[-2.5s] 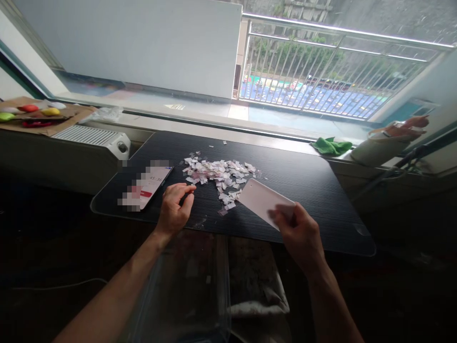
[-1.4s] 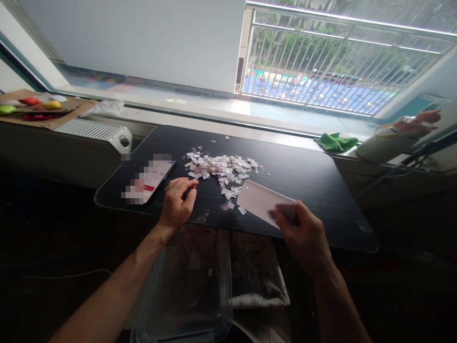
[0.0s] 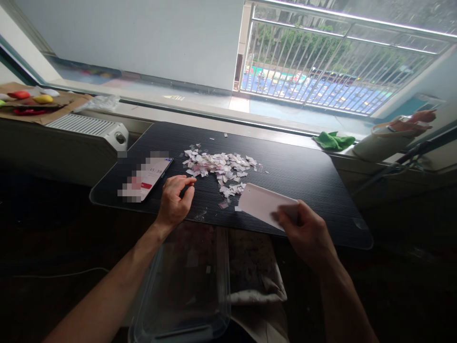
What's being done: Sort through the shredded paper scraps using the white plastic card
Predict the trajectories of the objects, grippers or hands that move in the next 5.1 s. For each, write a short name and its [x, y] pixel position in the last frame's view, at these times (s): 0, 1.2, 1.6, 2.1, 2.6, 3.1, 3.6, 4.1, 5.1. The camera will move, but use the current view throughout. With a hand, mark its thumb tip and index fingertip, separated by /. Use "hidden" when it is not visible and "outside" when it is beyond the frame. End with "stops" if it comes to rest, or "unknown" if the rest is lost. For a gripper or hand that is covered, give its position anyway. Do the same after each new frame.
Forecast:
white plastic card: [266, 206] [282, 204] [275, 212] [280, 222] [269, 206] [280, 210] [270, 212] [264, 207] [254, 215]
left hand: [191, 186]/[197, 183] [192, 186]/[196, 183] [192, 186]/[196, 182] [191, 185]/[196, 182] [205, 197]/[211, 190] [234, 221]/[243, 215] [196, 191]/[200, 189] [195, 191]/[199, 189] [208, 219]/[217, 217]
right hand: [279, 213]/[282, 215] [293, 209]/[296, 209] [285, 216]/[286, 214] [291, 225]/[294, 224] [280, 210]/[282, 209] [292, 214]/[291, 213] [280, 213]/[281, 211] [273, 212]/[276, 213] [264, 218]/[267, 220]

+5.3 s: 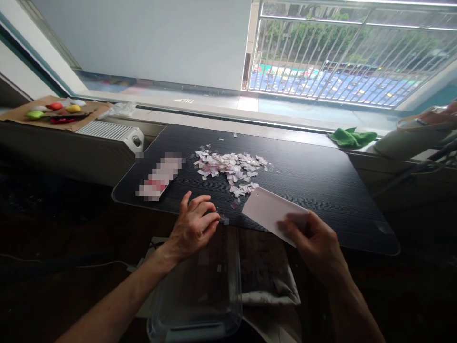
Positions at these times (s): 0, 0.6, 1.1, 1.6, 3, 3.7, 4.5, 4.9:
white plastic card: [273, 214] [276, 217] [279, 217] [284, 214] [271, 202] [273, 202] [263, 203] [275, 199]
left hand: [215, 220]/[220, 219] [218, 222]/[224, 220] [204, 236]/[205, 238] [223, 217]/[230, 209] [222, 208]/[228, 200] [229, 210]/[234, 204] [214, 192]/[219, 190] [229, 205]/[233, 203]
right hand: [283, 220]/[285, 222] [287, 224]/[288, 224] [289, 223]/[290, 222] [294, 221]/[295, 221] [280, 208]/[281, 208] [283, 208]/[284, 209] [275, 208]/[277, 208] [281, 206]/[284, 207]

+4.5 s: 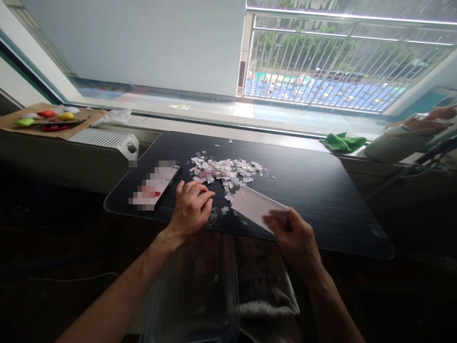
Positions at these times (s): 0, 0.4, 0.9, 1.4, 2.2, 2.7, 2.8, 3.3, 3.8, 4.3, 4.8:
white plastic card: [259, 209] [271, 205] [268, 207] [292, 220] [284, 217] [290, 227] [290, 225] [245, 215] [244, 213] [233, 231] [283, 235]
left hand: [210, 199]/[216, 196] [225, 212]/[229, 209] [223, 211]/[227, 208] [202, 196]/[206, 191] [200, 195]/[203, 190] [200, 195]/[203, 190] [199, 195]/[203, 190] [197, 193]/[202, 189] stops
right hand: [271, 214]/[273, 214] [277, 212]/[280, 213] [279, 214]/[281, 214] [301, 226]/[304, 226] [295, 219]/[298, 215] [301, 229]/[306, 224] [296, 229]/[301, 222] [255, 217]/[258, 209] [253, 216]/[257, 212] [245, 238]/[243, 233] [288, 239]/[299, 234]

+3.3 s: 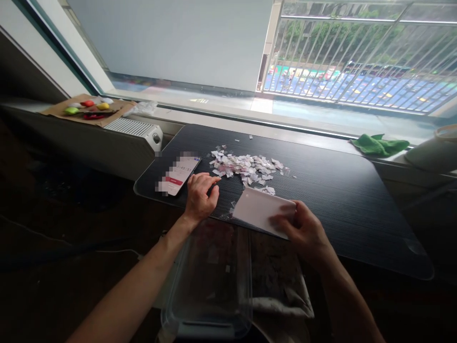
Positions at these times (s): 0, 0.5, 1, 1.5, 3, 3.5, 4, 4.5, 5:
white plastic card: [263, 212] [262, 210] [252, 225] [302, 236] [267, 222] [261, 225] [255, 212] [255, 213] [251, 215]
right hand: [274, 215]/[277, 207] [271, 213]/[275, 210] [264, 234]/[262, 229] [308, 241]/[319, 237] [275, 224]/[280, 221] [270, 228]/[275, 223] [265, 219]/[271, 210] [264, 217]/[270, 211] [261, 219]/[264, 212]

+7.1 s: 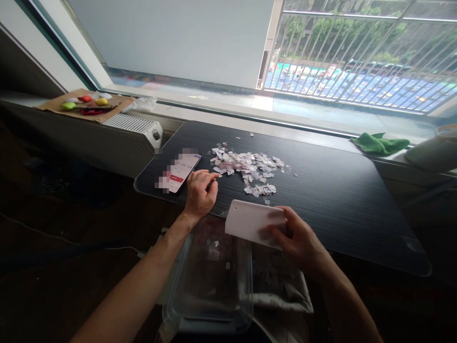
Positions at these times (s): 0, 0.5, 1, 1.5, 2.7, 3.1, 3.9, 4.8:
white plastic card: [256, 224] [311, 206] [302, 207] [306, 225] [281, 215] [283, 216] [267, 222] [258, 217]
right hand: [271, 224]/[272, 213] [322, 213]/[327, 206] [310, 213]/[315, 205] [311, 234]/[323, 228] [289, 220]/[297, 216] [288, 222]/[295, 217] [278, 226]/[283, 220] [273, 219]/[273, 211]

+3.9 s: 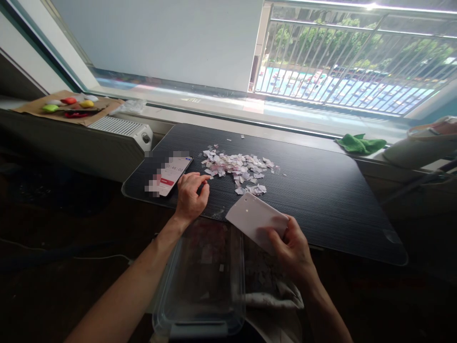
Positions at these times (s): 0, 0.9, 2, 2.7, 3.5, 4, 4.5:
white plastic card: [257, 222] [248, 218] [298, 196] [292, 199] [293, 207] [291, 209] [299, 198]
left hand: [207, 183]/[211, 180] [206, 184]/[211, 180] [228, 195]/[233, 188] [249, 209]/[254, 202] [249, 215]/[255, 205] [226, 193]/[230, 186] [224, 193]/[229, 186]
right hand: [268, 225]/[272, 219] [262, 218]/[263, 211] [306, 204]/[311, 193] [303, 207]/[306, 195] [307, 215]/[309, 203] [301, 215]/[304, 204] [306, 198]/[308, 197]

